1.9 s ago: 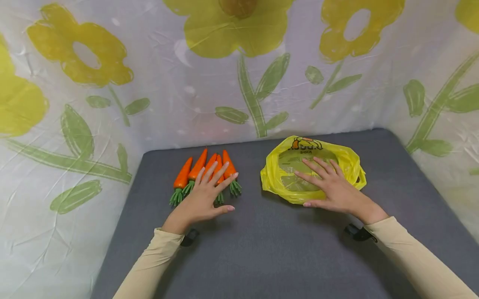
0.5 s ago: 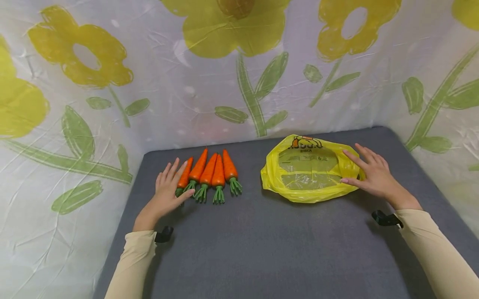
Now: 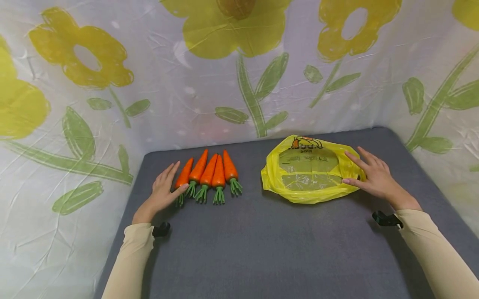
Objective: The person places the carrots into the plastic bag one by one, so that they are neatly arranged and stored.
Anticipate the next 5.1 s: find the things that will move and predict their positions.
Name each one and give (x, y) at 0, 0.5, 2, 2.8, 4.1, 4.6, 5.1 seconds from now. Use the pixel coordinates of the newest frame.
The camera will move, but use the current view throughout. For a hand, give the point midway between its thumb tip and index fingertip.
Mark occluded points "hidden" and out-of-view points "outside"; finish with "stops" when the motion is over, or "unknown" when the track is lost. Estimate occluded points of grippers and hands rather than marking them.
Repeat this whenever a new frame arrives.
orange toy carrot: (183, 178) (183, 178) (181, 178) (180, 177) (193, 163) (207, 160) (225, 158)
left hand: (180, 174) (180, 176) (180, 175) (177, 174) (190, 159) (204, 155) (221, 154)

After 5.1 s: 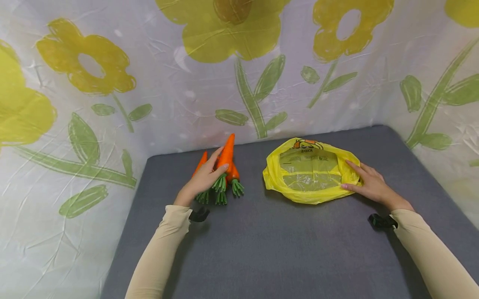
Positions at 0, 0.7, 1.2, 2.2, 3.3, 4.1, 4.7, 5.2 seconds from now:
orange toy carrot: (225, 159) (265, 162) (289, 165) (322, 176) (337, 172) (335, 165) stops
left hand: (222, 155) (262, 158) (287, 162) (321, 173) (334, 169) (331, 162) (331, 162) (335, 168)

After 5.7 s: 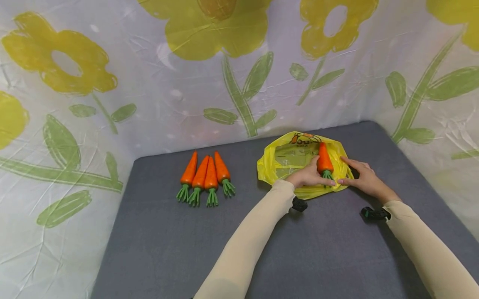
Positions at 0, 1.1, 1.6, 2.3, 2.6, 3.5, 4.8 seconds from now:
left hand: (322, 167) (319, 167) (319, 170) (313, 161) (295, 156) (183, 162) (183, 171)

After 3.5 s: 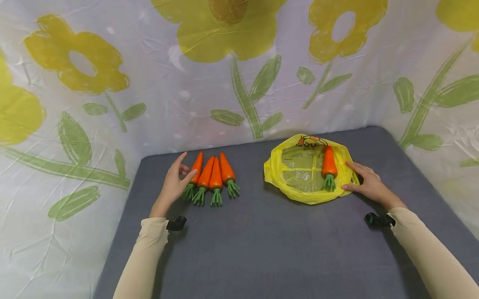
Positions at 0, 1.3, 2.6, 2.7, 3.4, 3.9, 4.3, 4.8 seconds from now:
orange toy carrot: (195, 170) (193, 171) (192, 171) (192, 170) (206, 153) (228, 149) (244, 148) (267, 151)
left hand: (189, 161) (188, 171) (186, 169) (186, 168) (201, 152) (224, 148) (240, 147) (263, 149)

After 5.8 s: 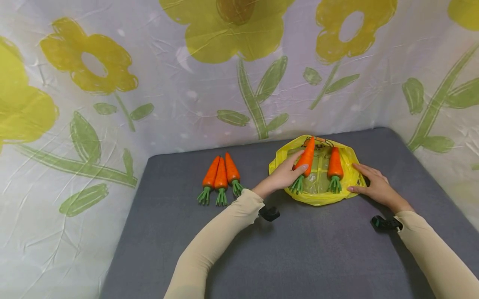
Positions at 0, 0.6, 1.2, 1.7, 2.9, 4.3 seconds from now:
orange toy carrot: (305, 161) (316, 170) (321, 167) stops
left hand: (302, 157) (312, 167) (318, 163) (319, 160) (320, 161) (320, 166)

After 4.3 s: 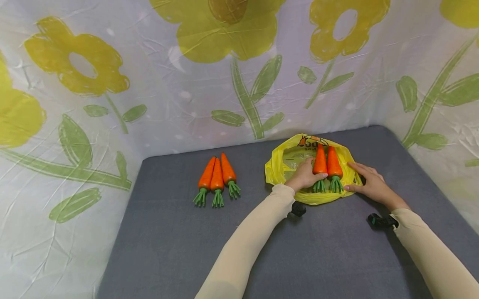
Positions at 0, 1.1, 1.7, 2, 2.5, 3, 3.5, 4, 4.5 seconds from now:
left hand: (316, 165) (317, 158) (303, 163) (286, 166) (245, 172) (211, 172) (199, 173) (199, 176) (201, 177)

